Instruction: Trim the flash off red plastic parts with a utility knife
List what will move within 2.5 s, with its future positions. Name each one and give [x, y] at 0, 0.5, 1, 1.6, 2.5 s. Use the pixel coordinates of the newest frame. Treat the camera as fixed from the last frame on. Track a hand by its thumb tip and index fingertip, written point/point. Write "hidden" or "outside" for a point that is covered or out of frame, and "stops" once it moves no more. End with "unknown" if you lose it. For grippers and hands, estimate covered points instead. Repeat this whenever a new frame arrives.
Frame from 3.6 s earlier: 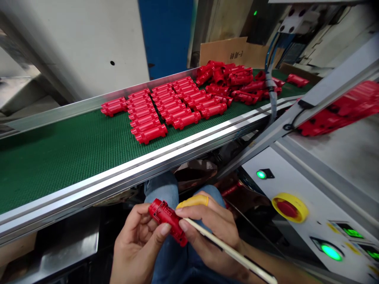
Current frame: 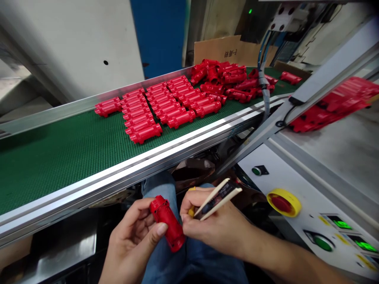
cream utility knife: [214, 200] [201, 190] [207, 192] [223, 240] [205, 253]
left hand: [168, 220]/[160, 206] [173, 224]/[170, 212] [168, 219]/[159, 206] [161, 215]/[153, 203] [164, 218]/[156, 206]
right hand: [186, 220]/[190, 226] [181, 213]/[182, 221] [183, 220]/[188, 222] [178, 229]/[172, 216] [176, 230]/[170, 221]

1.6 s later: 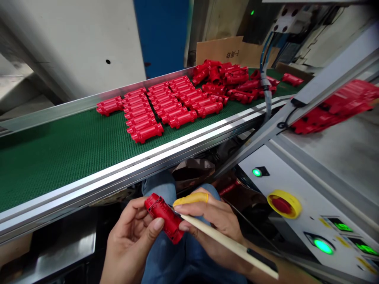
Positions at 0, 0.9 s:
cream utility knife: [224, 241] [205, 253]

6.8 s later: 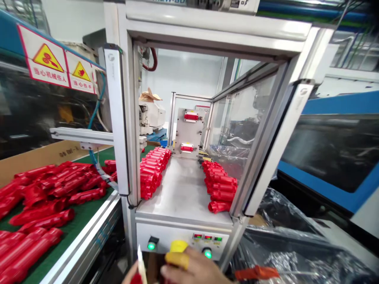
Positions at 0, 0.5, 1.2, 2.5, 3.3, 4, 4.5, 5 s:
right hand: outside/[163, 277] outside unknown

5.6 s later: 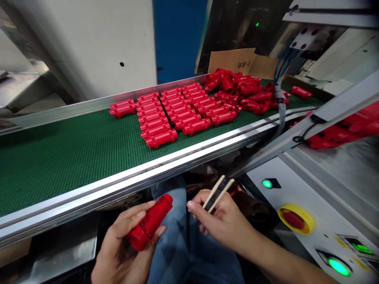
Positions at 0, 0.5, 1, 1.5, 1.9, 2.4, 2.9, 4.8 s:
cream utility knife: [216, 196] [229, 244] [227, 246] [217, 247] [237, 240] [221, 247] [213, 248] [222, 256]
red plastic tube part: [151, 222] [154, 218] [154, 221] [158, 218] [167, 220] [163, 222] [159, 224] hidden
left hand: [160, 226]/[145, 218] [160, 219]/[148, 208] [160, 223]/[148, 214] [162, 221]/[151, 211] [166, 222]/[160, 209] unknown
right hand: [189, 204]/[194, 218] [192, 227]/[181, 215] [192, 226]/[181, 219] [199, 223]/[189, 215] [195, 227]/[186, 218] [193, 224]/[182, 216] [191, 228]/[180, 223] [183, 239]/[175, 236]

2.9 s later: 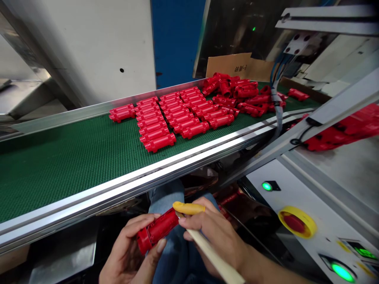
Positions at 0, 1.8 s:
cream utility knife: [212, 254] [220, 262]
right hand: [189, 234]/[179, 229] [182, 245]/[174, 242]

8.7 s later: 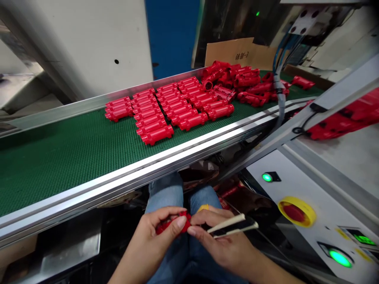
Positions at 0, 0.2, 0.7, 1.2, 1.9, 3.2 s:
cream utility knife: [230, 226] [237, 243] [230, 235] [229, 242] [217, 248] [210, 255]
red plastic tube part: [175, 223] [173, 227] [172, 237] [170, 236] [170, 221] [171, 227]
left hand: [189, 218]/[188, 216] [177, 212]/[180, 211] [171, 216]/[182, 226] [168, 216]/[179, 224] [177, 227]/[164, 216] [171, 216]/[174, 211]
right hand: [189, 228]/[190, 233] [199, 228]/[193, 211] [194, 242]/[183, 225] [191, 236]/[182, 225] [191, 240]/[187, 225] [193, 247]/[178, 239]

